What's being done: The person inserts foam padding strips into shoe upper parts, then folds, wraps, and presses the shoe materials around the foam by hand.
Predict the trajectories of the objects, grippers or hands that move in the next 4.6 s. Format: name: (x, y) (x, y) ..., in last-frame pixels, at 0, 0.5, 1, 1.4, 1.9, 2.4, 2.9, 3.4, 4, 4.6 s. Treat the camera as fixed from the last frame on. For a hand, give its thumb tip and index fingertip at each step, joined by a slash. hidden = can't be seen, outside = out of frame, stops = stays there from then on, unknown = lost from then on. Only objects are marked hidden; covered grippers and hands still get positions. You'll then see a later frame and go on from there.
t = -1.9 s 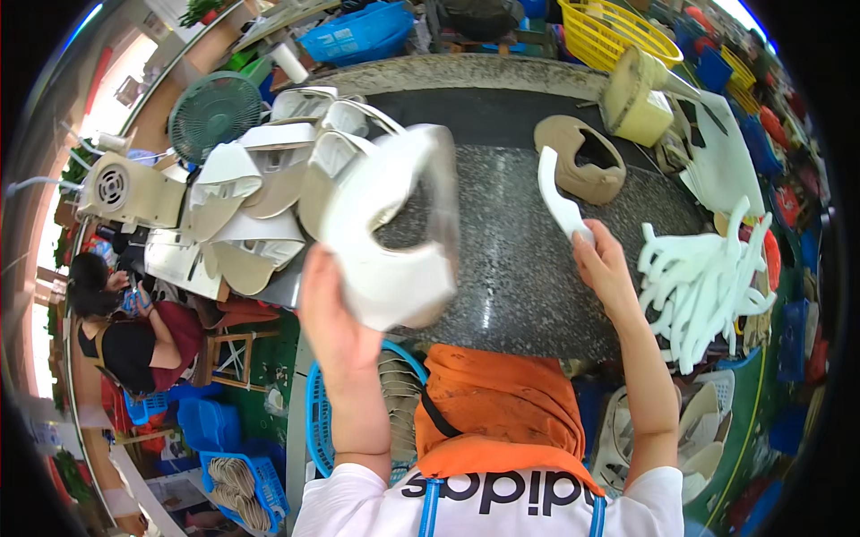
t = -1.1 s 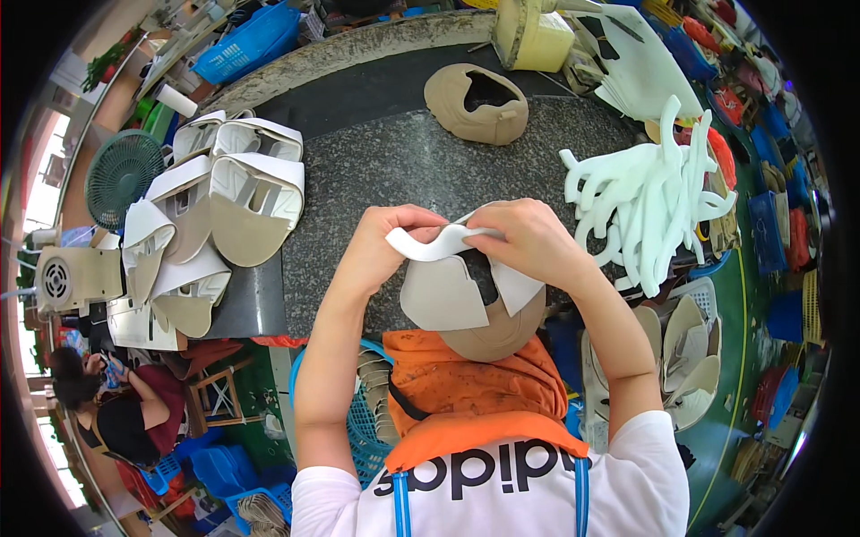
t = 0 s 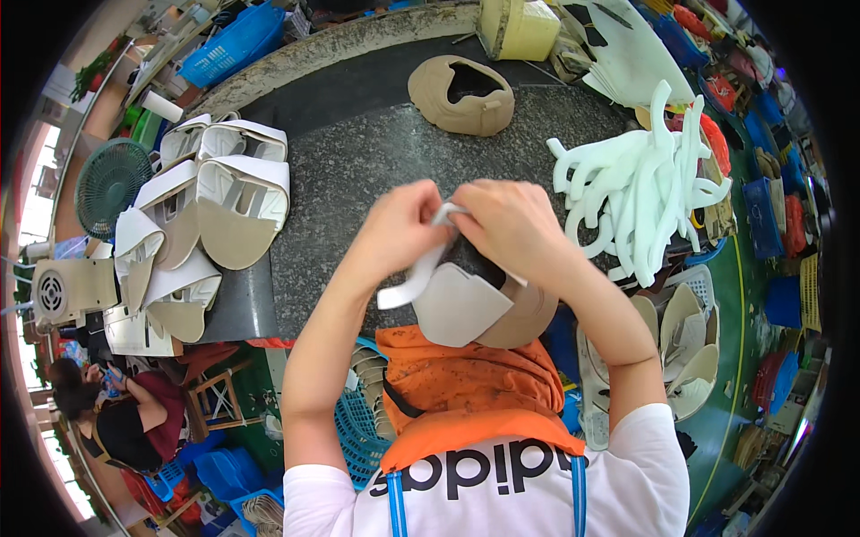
beige shoe upper with white lining: (481, 289) (461, 273) (474, 269) (475, 268) (472, 269) (481, 273) (448, 278) (430, 279) (437, 285) (436, 293)
white foam strip: (430, 258) (406, 249) (411, 276) (412, 263) (411, 268) (423, 281) (446, 206) (449, 227) (411, 232) (395, 227)
left hand: (448, 232)/(436, 217) (412, 222)/(432, 182) (403, 213)/(410, 185) (424, 224)/(443, 196) (426, 226)/(442, 201) (429, 230)/(436, 205) (419, 195)/(415, 162) (468, 245)/(472, 237) (404, 246)/(398, 237) (393, 236)/(385, 225)
right hand: (461, 214)/(473, 213) (453, 199)/(459, 197) (423, 240)/(420, 223) (462, 211)/(462, 205) (461, 213)/(461, 213) (459, 204)/(463, 198) (450, 200)/(458, 139) (446, 209)/(443, 204) (436, 215)/(435, 211) (415, 227)/(412, 215)

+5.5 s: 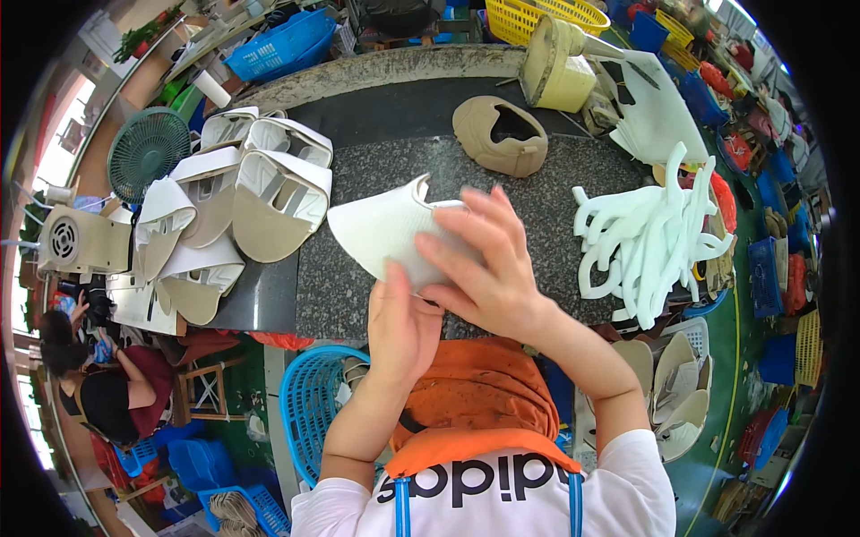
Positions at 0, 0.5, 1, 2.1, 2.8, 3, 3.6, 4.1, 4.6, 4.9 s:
beige shoe upper with white lining: (396, 235) (406, 217) (390, 231) (388, 247) (380, 271) (371, 265) (363, 266) (390, 249) (386, 251) (381, 256)
left hand: (405, 266)/(419, 221) (396, 255)/(391, 216) (380, 267)/(358, 219) (384, 313)/(380, 248) (299, 299)/(362, 246) (297, 288)/(340, 241) (303, 278)/(360, 198) (393, 289)/(388, 238) (355, 288)/(366, 240) (354, 283)/(362, 242)
right hand: (433, 281)/(433, 242) (438, 190)/(459, 175) (471, 204)/(465, 188) (384, 190)/(401, 158) (425, 299)/(424, 262) (424, 307)/(417, 267) (433, 334)/(414, 293) (456, 302)/(428, 229) (432, 263)/(412, 214) (454, 231)/(483, 182)

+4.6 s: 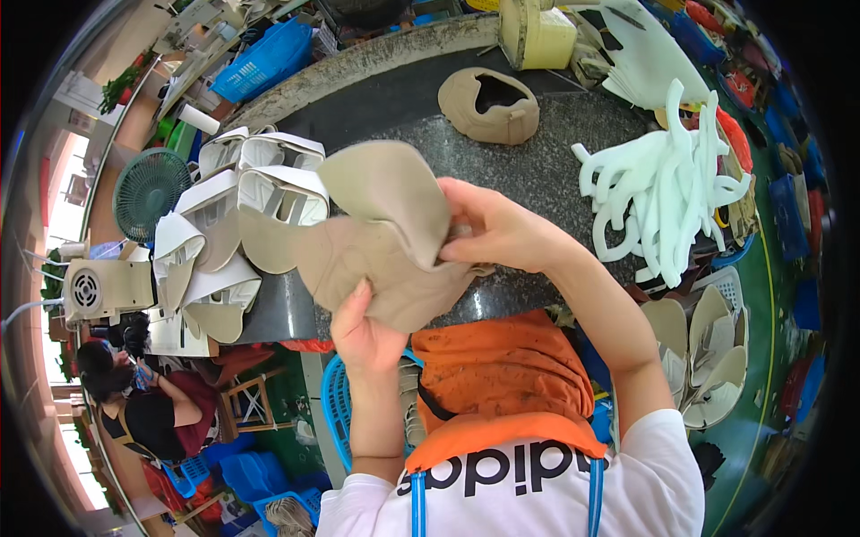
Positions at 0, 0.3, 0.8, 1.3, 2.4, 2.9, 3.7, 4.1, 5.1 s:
beige shoe upper with white lining: (383, 244) (380, 250) (366, 286) (369, 300) (373, 264) (401, 216) (420, 252) (431, 243) (436, 264)
left hand: (357, 287)/(366, 236) (357, 281)/(362, 239) (338, 312)/(343, 255) (359, 315)/(355, 259) (401, 298)/(391, 244) (414, 275)/(403, 213) (427, 342)/(431, 310) (370, 254)/(367, 226) (396, 278)/(384, 242)
right hand: (430, 249)/(404, 203) (450, 213)/(470, 157) (435, 330)/(432, 307) (425, 338)/(444, 316) (424, 282)/(438, 265) (497, 241)/(505, 196) (482, 264)/(461, 249) (451, 296)/(450, 289) (493, 258)/(448, 240)

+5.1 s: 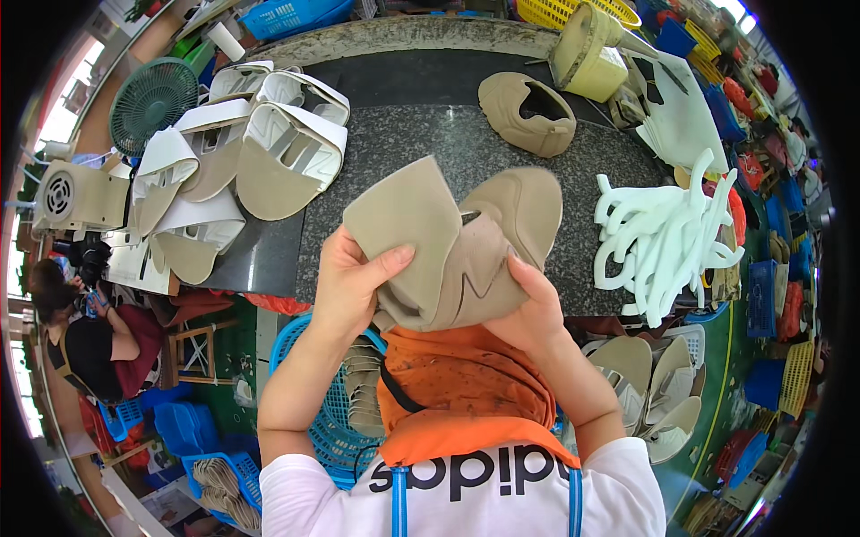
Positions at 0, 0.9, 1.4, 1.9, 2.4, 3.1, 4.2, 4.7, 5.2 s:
beige shoe upper with white lining: (454, 248) (496, 219) (525, 222) (523, 209) (540, 236) (545, 236) (551, 252) (522, 201) (496, 215)
left hand: (413, 251)/(406, 211) (442, 192)/(445, 180) (494, 236)/(494, 224) (504, 275)/(498, 254) (496, 318)/(486, 306) (506, 267)/(482, 265) (516, 303)/(505, 309) (499, 291)/(512, 279) (508, 346)/(544, 314)
right hand: (513, 257)/(467, 228) (585, 213)/(520, 191) (532, 248)/(537, 200) (538, 239)/(535, 195) (543, 272)/(531, 224) (537, 265)/(526, 213) (531, 285)/(530, 198) (543, 269)/(537, 205) (481, 269)/(467, 243)

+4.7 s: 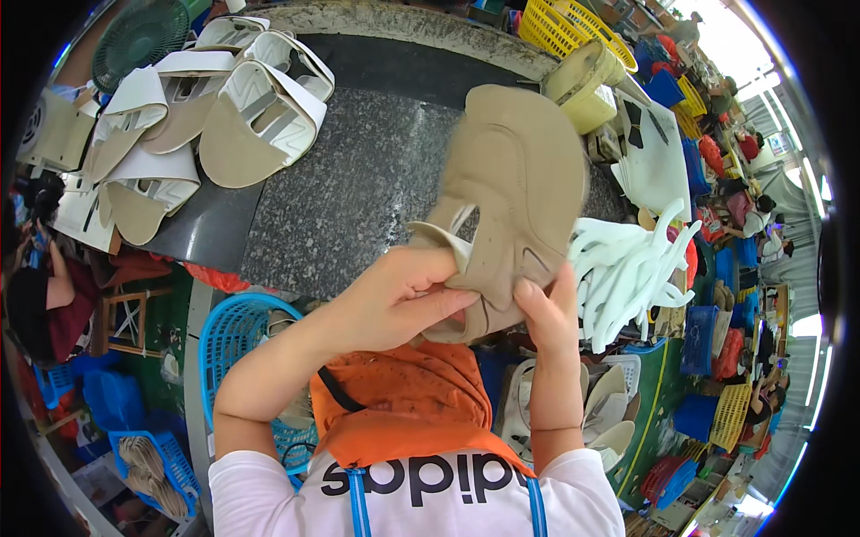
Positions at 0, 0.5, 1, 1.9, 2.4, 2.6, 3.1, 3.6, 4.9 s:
beige shoe upper with white lining: (504, 215) (463, 222) (412, 244) (483, 290) (466, 234) (430, 218) (465, 233) (529, 254) (473, 233)
left hand: (468, 301)/(481, 290) (468, 356)/(510, 330) (398, 323)/(430, 254) (481, 316)/(497, 293) (453, 313)/(480, 288) (408, 267)/(428, 222) (480, 279)/(502, 262) (494, 281)/(500, 277) (457, 288)/(469, 262)
right hand: (513, 285)/(514, 222) (439, 273)/(429, 246) (448, 317)/(433, 300) (503, 284)/(499, 276) (498, 295)/(495, 278) (477, 292)/(467, 268) (510, 292)/(504, 287) (527, 305)/(524, 290) (549, 233)/(533, 217)

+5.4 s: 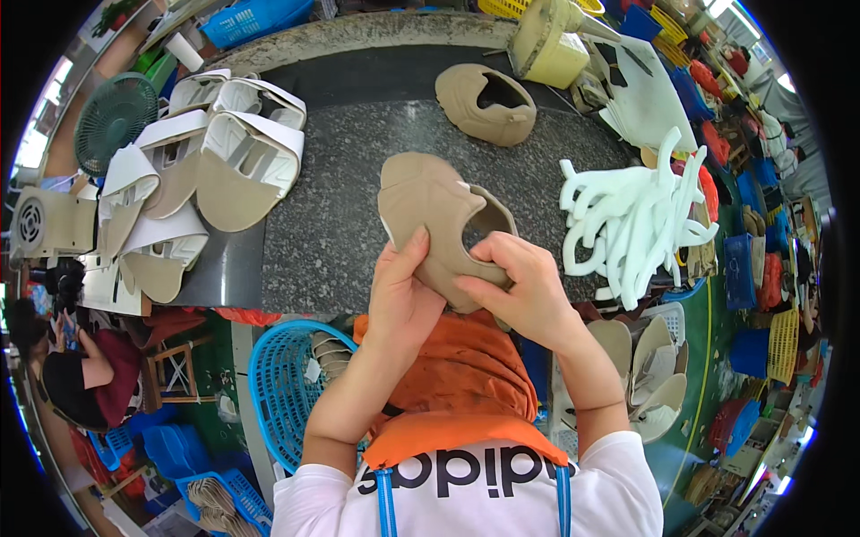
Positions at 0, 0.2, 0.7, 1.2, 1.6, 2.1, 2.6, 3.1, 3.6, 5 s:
beige shoe upper with white lining: (441, 226) (489, 181) (443, 160) (431, 234) (426, 239) (448, 264) (470, 278) (466, 298) (479, 291) (465, 104)
pile of white foam strips: (636, 217) (636, 217) (636, 217) (636, 217) (636, 217) (636, 217) (636, 217) (636, 217) (636, 217) (615, 134)
left hand: (415, 228)/(432, 204) (360, 196)/(365, 180) (446, 222)/(425, 163) (414, 282)/(440, 257) (421, 291)/(434, 284) (451, 239)/(450, 230) (494, 260)/(491, 242) (490, 276)/(488, 254) (500, 262)/(503, 256) (597, 231)/(603, 192)
right hand: (464, 287)/(476, 263) (497, 268)/(524, 256) (453, 251)/(474, 226) (480, 263)/(479, 254) (453, 273)/(454, 276) (511, 231)/(523, 199) (528, 251)/(531, 231) (515, 265)/(522, 259) (542, 238)/(547, 224) (772, 235)/(772, 227)

